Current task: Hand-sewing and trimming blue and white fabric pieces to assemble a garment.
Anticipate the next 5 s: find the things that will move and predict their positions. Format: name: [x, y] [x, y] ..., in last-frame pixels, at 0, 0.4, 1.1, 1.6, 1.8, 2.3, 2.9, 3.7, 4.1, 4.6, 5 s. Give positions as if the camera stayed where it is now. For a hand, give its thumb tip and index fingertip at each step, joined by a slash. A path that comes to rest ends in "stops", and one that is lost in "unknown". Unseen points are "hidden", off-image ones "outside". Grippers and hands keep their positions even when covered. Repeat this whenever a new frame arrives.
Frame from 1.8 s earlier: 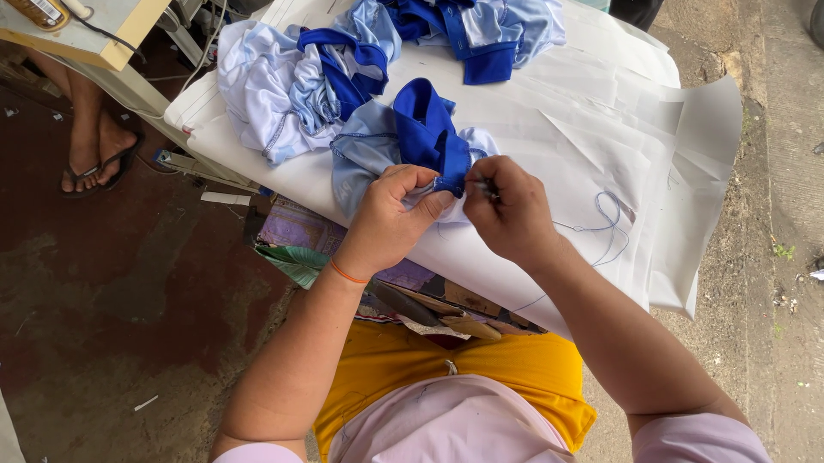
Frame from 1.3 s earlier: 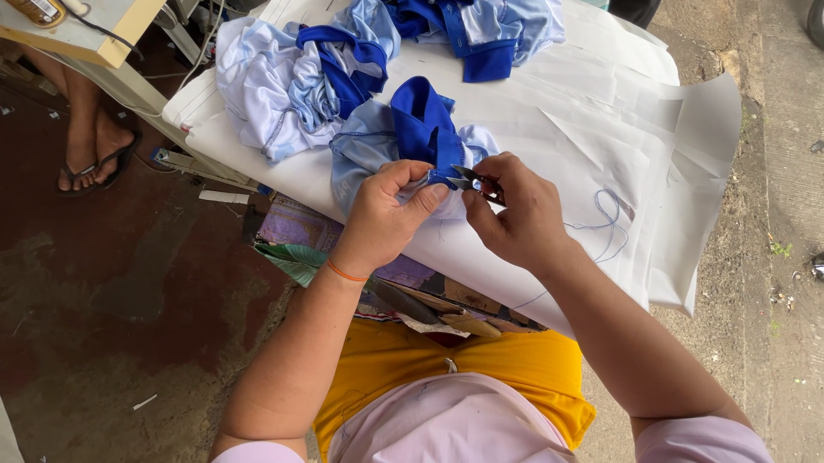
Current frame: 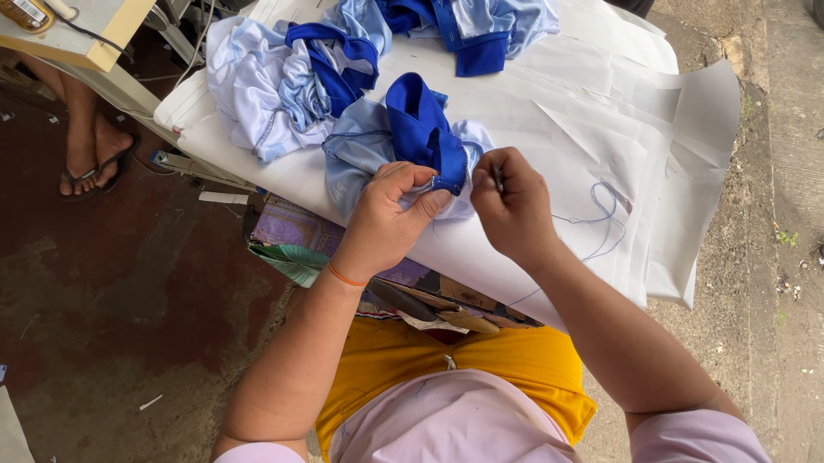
black thread snips: [497, 179] [484, 186] [475, 186] [481, 187] [499, 172] [481, 183] [482, 181] [479, 195] [519, 180] [484, 192] [480, 192]
right hand: [485, 177]/[478, 178] [471, 195]/[488, 168] [467, 189]/[472, 181] [466, 191]/[480, 181] [489, 177]/[496, 167] [474, 191]/[485, 172] [477, 182]/[480, 178] [461, 191]/[466, 179] [503, 180]/[492, 174] [472, 199]/[487, 182] [467, 197]/[476, 185]

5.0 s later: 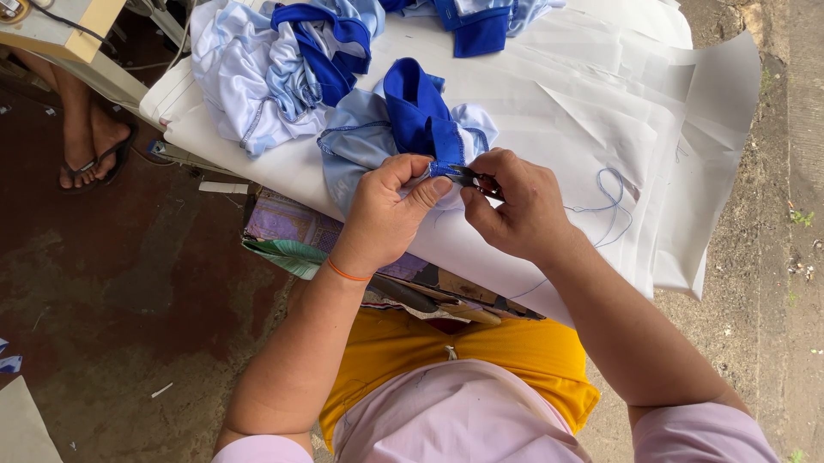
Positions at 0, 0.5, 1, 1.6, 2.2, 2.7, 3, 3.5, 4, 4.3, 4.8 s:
blue and white collared jersey: [400, 130] [400, 131] [401, 131] [401, 131] [401, 132] [404, 139] [405, 148] [429, 148] [443, 146] [427, 189] [439, 208]
black thread snips: [479, 181] [501, 191] [525, 170] [485, 184] [504, 185] [473, 173] [477, 165] [537, 168] [573, 145] [535, 145] [542, 170]
left hand: [448, 178]/[442, 176] [450, 179]/[441, 179] [450, 180]/[438, 179] [452, 181]/[439, 179] [452, 185]/[440, 176] [445, 202]/[443, 209] [445, 230]/[452, 230] [431, 185]/[424, 148] [389, 200]/[369, 188] [451, 302]/[446, 290] [497, 186]/[491, 174]
right hand: [466, 187]/[474, 174] [474, 185]/[482, 175] [512, 165]/[502, 161] [474, 194]/[482, 177] [485, 185]/[495, 164] [461, 192]/[462, 195] [459, 185]/[471, 174] [519, 177]/[521, 174] [561, 152]/[562, 168] [519, 160]/[518, 178] [526, 182]/[516, 190]

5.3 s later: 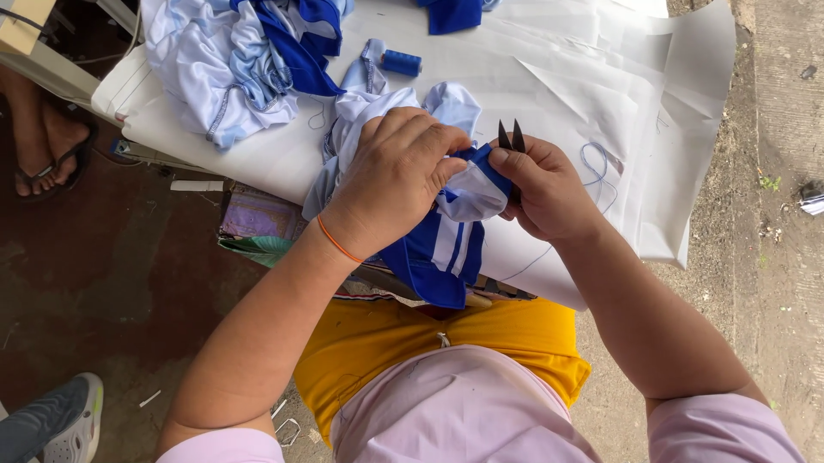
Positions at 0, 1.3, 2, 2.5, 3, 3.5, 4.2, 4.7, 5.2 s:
blue and white collared jersey: [418, 199] [420, 196] [422, 197] [413, 171] [398, 168] [403, 170] [445, 214] stops
black thread snips: [511, 147] [529, 175] [544, 176] [541, 104] [477, 227] [555, 127] [510, 113] [467, 136] [466, 139]
left hand: [469, 158]/[461, 147] [485, 162]/[477, 160] [488, 167]/[481, 167] [497, 225]/[481, 207] [422, 170]/[433, 141] [351, 196]/[361, 164] [438, 192]/[436, 164] [420, 201]/[413, 141] [438, 183]/[448, 181]
right hand: [494, 154]/[479, 169] [519, 183]/[522, 161] [539, 189]/[532, 165] [513, 119]/[516, 134] [451, 244]/[474, 225] [523, 154]/[505, 149] [474, 133]/[469, 139] [443, 156]/[435, 160] [440, 159]/[438, 170]

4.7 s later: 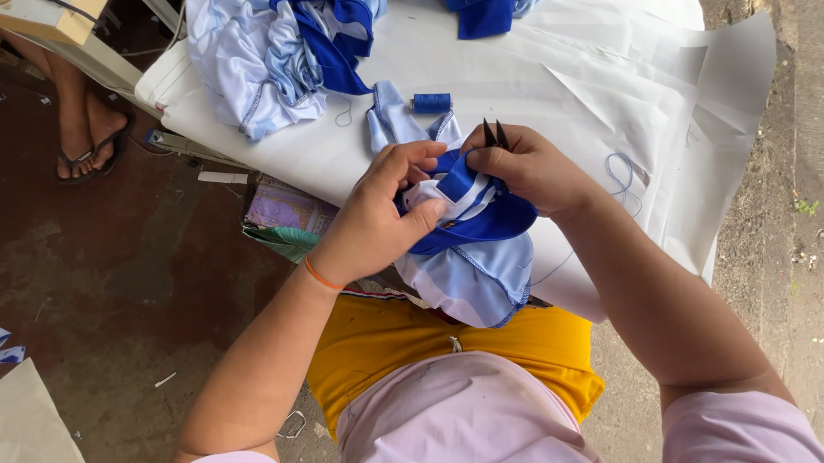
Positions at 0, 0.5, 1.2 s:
black thread snips: [496, 141] [494, 144] [504, 186]
left hand: [445, 203]/[442, 144] [465, 186]/[474, 185] [455, 166]/[450, 170]
right hand: [470, 161]/[462, 164] [467, 164]/[464, 174] [487, 199]/[494, 175]

